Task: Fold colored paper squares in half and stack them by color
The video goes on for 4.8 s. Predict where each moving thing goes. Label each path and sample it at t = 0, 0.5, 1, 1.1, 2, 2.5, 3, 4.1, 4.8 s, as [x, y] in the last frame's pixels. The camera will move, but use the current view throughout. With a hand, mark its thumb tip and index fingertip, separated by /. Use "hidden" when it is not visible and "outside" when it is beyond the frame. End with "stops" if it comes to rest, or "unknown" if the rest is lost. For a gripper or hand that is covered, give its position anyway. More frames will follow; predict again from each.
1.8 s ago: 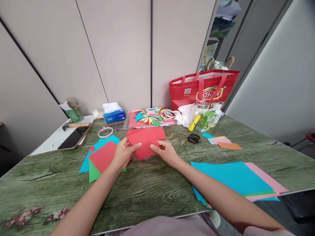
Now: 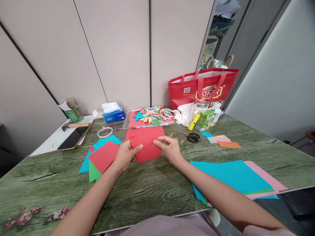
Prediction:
right hand: [154, 142]/[155, 141] [154, 142]/[155, 142] [154, 144]/[155, 143] [153, 144]/[156, 143] [151, 150]/[152, 153] [150, 148]/[152, 152] [150, 148]/[152, 152] [151, 151]/[151, 152] [151, 151]/[153, 150]

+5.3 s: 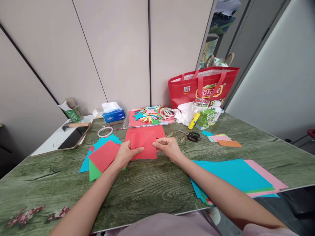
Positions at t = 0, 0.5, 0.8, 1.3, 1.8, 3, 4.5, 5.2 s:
left hand: [145, 148]/[143, 142] [143, 145]/[142, 138] [141, 143]/[140, 139] [141, 144]/[140, 139] [142, 144]/[139, 142] [141, 144]/[139, 141] [140, 143]/[136, 147] [138, 140]/[132, 147]
right hand: [153, 144]/[153, 144] [153, 144]/[153, 144] [152, 145]/[153, 145] [152, 145]/[152, 145] [152, 146]/[154, 144] [150, 152]/[151, 150] [152, 150]/[159, 149] [152, 152]/[158, 151]

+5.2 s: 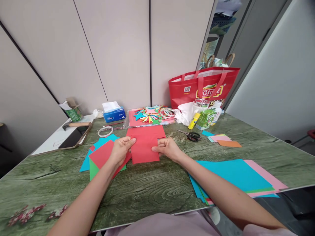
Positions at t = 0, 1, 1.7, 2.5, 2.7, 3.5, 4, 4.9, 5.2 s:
red paper square: [145, 148] [146, 145] [148, 139] [145, 143] [148, 144] [148, 144] [157, 139] [156, 130] [143, 145]
red paper square: hidden hidden hidden hidden hidden hidden [135, 143] [116, 165] [116, 165]
left hand: [138, 139]/[133, 147] [138, 137]/[138, 147] [143, 144]/[146, 146] [138, 140]/[139, 145] [142, 149]/[146, 146] [137, 148]/[144, 145] [134, 146]/[143, 141] [126, 136]/[129, 130] [135, 138]/[130, 125]
right hand: [152, 151]/[158, 151] [153, 148]/[162, 149] [156, 142]/[162, 144] [154, 142]/[155, 136] [158, 141]/[162, 126] [157, 142]/[155, 143] [159, 140]/[158, 134] [168, 128]/[168, 128] [156, 137]/[153, 135]

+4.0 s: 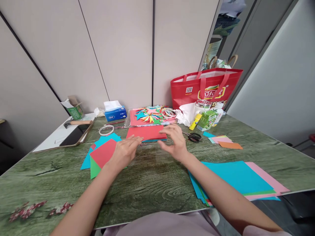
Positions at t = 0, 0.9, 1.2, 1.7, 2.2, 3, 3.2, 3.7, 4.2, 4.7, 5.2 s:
red paper square: [160, 138] [158, 129] [145, 144] [115, 151] [110, 152] stops
red paper square: [138, 142] [120, 164] stops
red rectangular paper sheet: [147, 132] [147, 132] [147, 132] [147, 132] [145, 134] [137, 140] [144, 142] [149, 145] stops
left hand: [135, 145]/[145, 140] [128, 135]/[131, 129] [137, 137]/[132, 124] [106, 141]/[108, 142] [133, 135]/[136, 140] [136, 142]/[138, 133] [137, 137]/[143, 137] [145, 149]/[147, 138] [146, 147]/[142, 136] [144, 142]/[143, 136] [143, 141]/[142, 136]
right hand: [160, 140]/[160, 134] [170, 128]/[169, 128] [157, 137]/[155, 134] [169, 143]/[161, 142] [163, 138]/[157, 137] [148, 158]/[146, 156] [149, 155]/[148, 150] [152, 145]/[156, 140] [154, 143]/[153, 140] [156, 140]/[158, 144] [156, 140]/[156, 145]

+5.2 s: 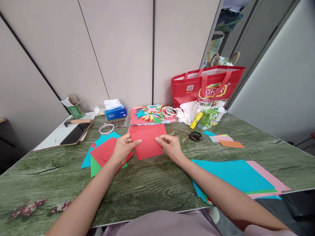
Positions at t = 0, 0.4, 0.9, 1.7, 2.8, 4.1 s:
left hand: [143, 140]/[142, 135] [142, 140]/[140, 134] [142, 140]/[140, 134] [146, 146]/[146, 139] [146, 146]/[145, 140] [140, 140]/[136, 146]

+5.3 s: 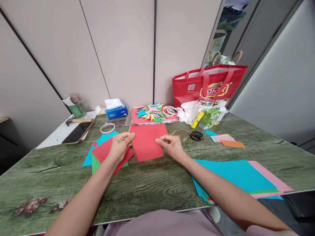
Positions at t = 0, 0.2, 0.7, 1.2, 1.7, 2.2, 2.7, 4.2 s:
red rectangular paper sheet: [148, 146] [148, 144] [151, 138] [152, 136] [152, 136] [148, 136] [148, 143] [148, 136]
left hand: [137, 135]/[136, 139] [137, 134]/[137, 139] [143, 139]/[146, 147] [145, 141]/[149, 146] [146, 142]/[147, 145] [141, 142]/[144, 138] [145, 149]/[151, 145] [139, 143]/[144, 140]
right hand: [156, 141]/[159, 146] [157, 140]/[159, 145] [160, 136]/[162, 141] [162, 135]/[162, 138] [162, 134]/[162, 137] [161, 136]/[171, 121] [153, 149]/[148, 148] [159, 140]/[156, 138]

